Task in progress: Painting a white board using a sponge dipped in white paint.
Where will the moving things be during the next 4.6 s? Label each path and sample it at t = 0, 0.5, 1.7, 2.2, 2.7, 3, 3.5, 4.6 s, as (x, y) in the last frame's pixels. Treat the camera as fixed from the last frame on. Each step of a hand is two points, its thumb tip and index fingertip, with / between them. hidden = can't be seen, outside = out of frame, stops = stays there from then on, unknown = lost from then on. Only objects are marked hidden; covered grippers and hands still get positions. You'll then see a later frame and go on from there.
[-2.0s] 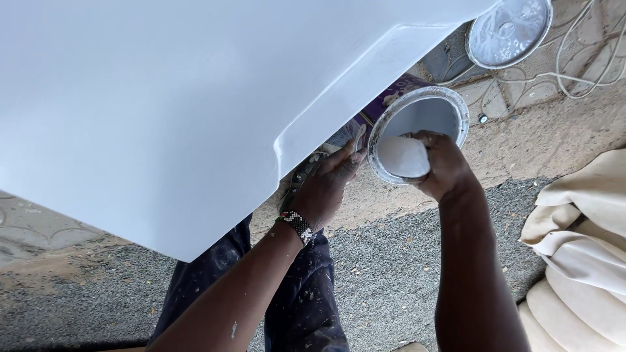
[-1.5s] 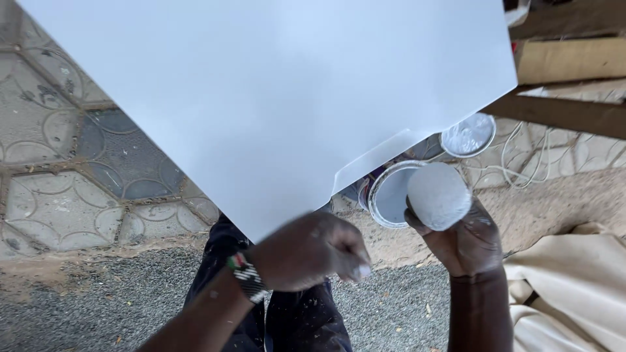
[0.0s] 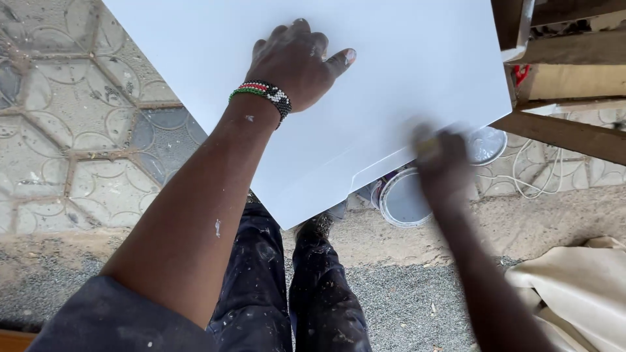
paint-soaked yellow sponge: (424, 144) (299, 193) (255, 190) (308, 170) (243, 197) (196, 216) (408, 207) (394, 203)
left hand: (351, 51)/(322, 65) (352, 49)/(320, 65) (350, 43)/(316, 65) (349, 45)/(313, 67) (347, 39)/(308, 77) (344, 36)/(303, 76) (382, 246)/(376, 255) (380, 202)/(374, 192)
right hand: (418, 142)/(422, 149) (308, 210)/(299, 198) (265, 206)/(259, 195) (341, 164)/(340, 167) unknown

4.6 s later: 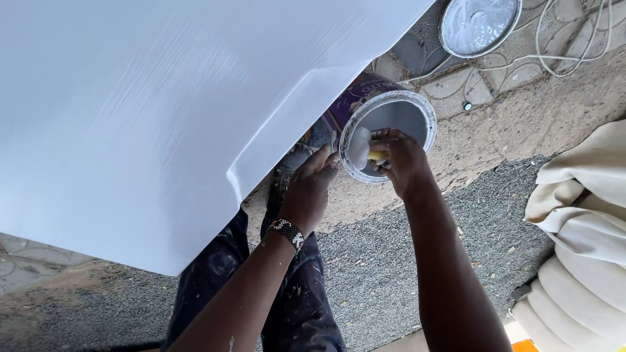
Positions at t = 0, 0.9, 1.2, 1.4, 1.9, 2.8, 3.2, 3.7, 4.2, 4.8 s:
paint-soaked yellow sponge: (365, 150) (366, 172) (382, 124) (377, 114) (376, 146) (449, 161) (199, 32) (59, 186) (165, 62) (125, 139)
left hand: (336, 161)/(330, 144) (338, 159)/(332, 140) (335, 161)/(330, 144) (332, 163)/(326, 149) (329, 154)/(327, 141) (339, 230)/(349, 227) outside unknown
right hand: (374, 144)/(374, 140) (369, 155)/(364, 157) (378, 133)/(383, 124) (378, 125)/(379, 120) (382, 138)/(383, 140) (468, 152)/(446, 120) outside (82, 180)/(73, 172) (164, 82)/(177, 47) (154, 131)/(132, 100)

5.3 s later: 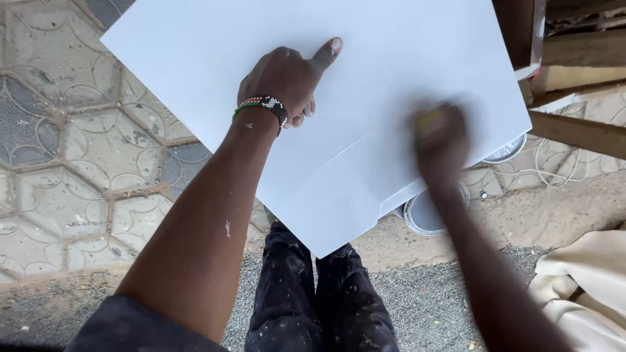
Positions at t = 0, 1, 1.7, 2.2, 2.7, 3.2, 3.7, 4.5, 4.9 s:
paint-soaked yellow sponge: (426, 118) hidden (262, 179) (433, 242) (417, 195) (413, 207) (415, 223) (422, 208) (415, 194)
left hand: (339, 42)/(307, 115) (329, 33)/(297, 109) (331, 24)/(299, 98) (399, 228)/(377, 258) (409, 235)/(401, 231) (404, 226)/(394, 213) (402, 225)/(395, 207) (399, 222)/(392, 209) (393, 222)/(387, 210)

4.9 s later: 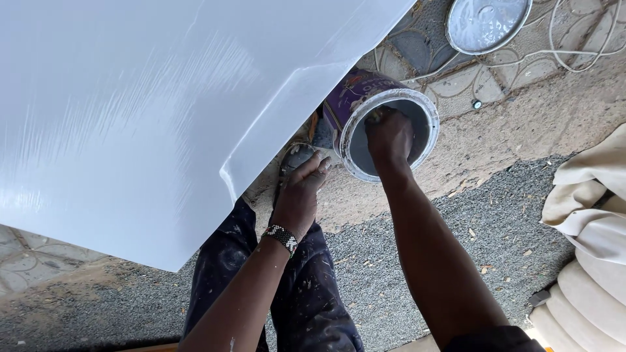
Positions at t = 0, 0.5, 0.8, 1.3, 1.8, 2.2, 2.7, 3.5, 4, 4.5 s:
paint-soaked yellow sponge: (374, 116) (373, 132) (370, 146) (374, 149) (480, 140) outside outside outside outside outside
left hand: (326, 168)/(323, 151) (332, 164)/(328, 145) (333, 163)/(331, 145) (333, 164)/(331, 145) (328, 274)/(346, 264) outside unknown
right hand: (377, 125)/(376, 122) (392, 121)/(388, 123) (382, 141)/(375, 138) (382, 133)/(377, 137) (490, 137)/(465, 110) outside outside outside outside outside

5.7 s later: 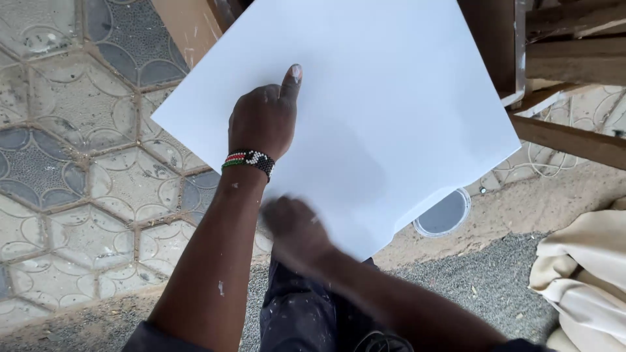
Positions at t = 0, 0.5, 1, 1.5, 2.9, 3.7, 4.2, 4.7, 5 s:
paint-soaked yellow sponge: (271, 210) (260, 210) (371, 213) (438, 215) (429, 217) (445, 134) (352, 114) (475, 14) (251, 211)
left hand: (297, 76)/(285, 98) (293, 64)/(286, 95) (297, 116)/(301, 96) (446, 265)/(441, 269) (415, 229)/(411, 212) (348, 141)/(342, 156) (271, 76)/(219, 11) (253, 85)/(235, 31) (250, 81)/(233, 27)

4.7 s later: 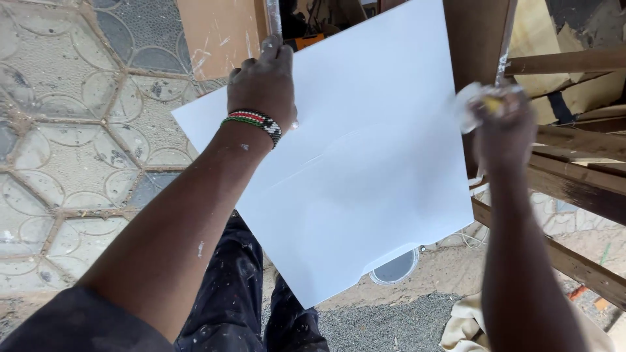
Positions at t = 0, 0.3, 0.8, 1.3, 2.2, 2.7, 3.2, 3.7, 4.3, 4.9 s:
paint-soaked yellow sponge: (476, 107) (246, 220) (255, 223) (399, 143) (322, 171) (242, 191) (246, 180) (411, 192) (275, 185) (412, 288)
left hand: (281, 101)/(283, 51) (280, 97)/(282, 48) (279, 96)/(281, 50) (281, 94)/(282, 45) (314, 72)/(283, 47) (315, 57)/(280, 45) (299, 60)/(306, 50) (306, 71)/(275, 43) (305, 80)/(317, 56) (389, 278)/(386, 282)
right hand: (462, 107)/(470, 99) (255, 222)/(256, 217) (282, 228)/(276, 212) (389, 152)/(389, 141) (328, 166)/(326, 160) (250, 201)/(254, 199) (258, 187)/(262, 174) (411, 192)/(418, 185) (282, 185)/(285, 182) (426, 275)/(416, 267)

